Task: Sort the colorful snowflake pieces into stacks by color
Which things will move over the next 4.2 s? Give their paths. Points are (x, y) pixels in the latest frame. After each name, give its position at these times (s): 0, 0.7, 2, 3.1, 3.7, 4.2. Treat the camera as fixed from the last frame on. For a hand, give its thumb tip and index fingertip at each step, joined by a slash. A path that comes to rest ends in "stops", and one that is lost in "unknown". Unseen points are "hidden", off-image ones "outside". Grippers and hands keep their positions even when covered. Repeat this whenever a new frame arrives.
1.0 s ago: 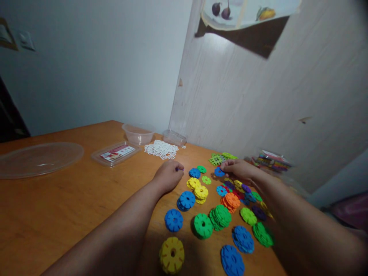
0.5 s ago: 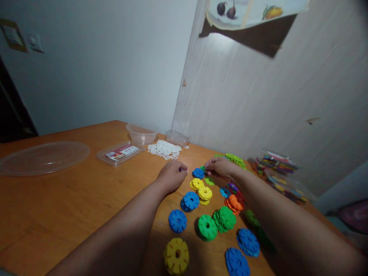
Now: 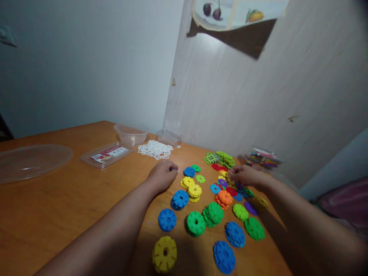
purple snowflake piece: (223, 182) (225, 183) (251, 207) (251, 207) hidden hidden
purple snowflake piece: hidden hidden (240, 185) (252, 193) (252, 207) (252, 207)
right hand: (227, 178)/(232, 179) (219, 177)/(230, 180) (254, 201)/(260, 202) (253, 190)/(262, 195) (250, 191)/(260, 193) (230, 193)/(233, 188)

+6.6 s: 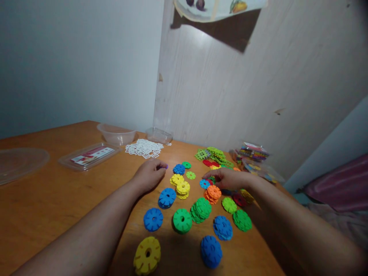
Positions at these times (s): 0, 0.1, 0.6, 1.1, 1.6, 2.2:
red snowflake piece: (210, 182) (210, 182) (220, 179) (240, 197) stops
right hand: (219, 188)/(206, 183) (217, 187)/(208, 182) (221, 178)/(227, 179) (244, 194)/(251, 200) (242, 209)/(238, 200) (240, 206)/(241, 203)

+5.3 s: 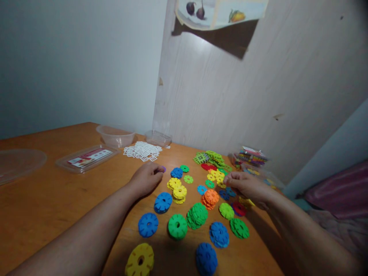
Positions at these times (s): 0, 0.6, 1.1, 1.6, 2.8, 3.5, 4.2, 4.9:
green snowflake piece: (210, 184) (210, 184) (210, 184) (210, 184) (210, 184) (209, 182) (231, 200) (241, 223)
right hand: (224, 182)/(229, 187) (238, 197)/(230, 190) (240, 194)/(239, 190) (236, 190)/(239, 191) unknown

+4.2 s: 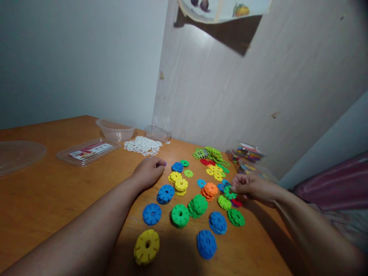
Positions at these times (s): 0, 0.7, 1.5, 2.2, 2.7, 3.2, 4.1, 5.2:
green snowflake piece: (229, 192) (238, 213) (237, 217) stops
green snowflake piece: hidden hidden (222, 168) (222, 167) (201, 162) (185, 163) stops
red snowflake piece: (205, 162) (205, 162) (205, 162) (205, 162) hidden hidden (203, 162) (236, 200)
right hand: (231, 189)/(237, 190) (243, 210)/(247, 210) (228, 176)/(229, 176) (218, 167)/(223, 169) (204, 160)/(206, 163) (193, 158)/(197, 163) (202, 164)/(206, 166) (237, 189)/(234, 186)

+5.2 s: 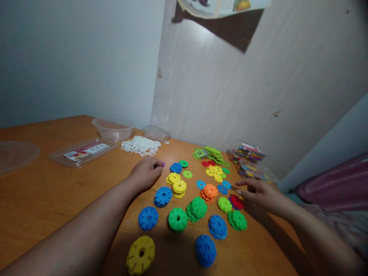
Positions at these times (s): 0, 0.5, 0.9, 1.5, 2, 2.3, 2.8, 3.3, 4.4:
red snowflake piece: (206, 163) (205, 164) (205, 165) (205, 164) (221, 168) (237, 194) (235, 200) stops
right hand: (237, 191)/(234, 187) (205, 166)/(208, 165) (204, 167)/(208, 169) (205, 168)/(207, 169) (217, 177)/(219, 173) (236, 200)/(238, 195) (224, 171)/(224, 172) (209, 165)/(213, 168) unknown

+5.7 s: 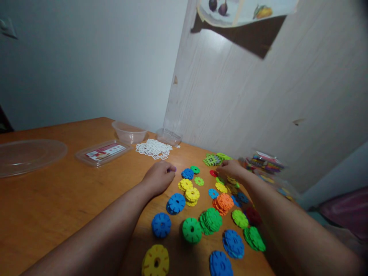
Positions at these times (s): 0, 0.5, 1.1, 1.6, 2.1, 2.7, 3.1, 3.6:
red snowflake piece: (214, 173) (214, 174) (260, 219) (257, 233) stops
lime snowflake piece: (220, 180) (220, 180) (220, 180) (220, 180) (221, 179) (223, 178) (246, 210) (240, 216)
right hand: (217, 171)/(220, 173) (210, 174)/(216, 173) (263, 210)/(270, 222) (251, 202)/(258, 209) (216, 180)/(224, 181) (220, 176)/(225, 177) (247, 206)/(248, 205) (226, 183)/(229, 183)

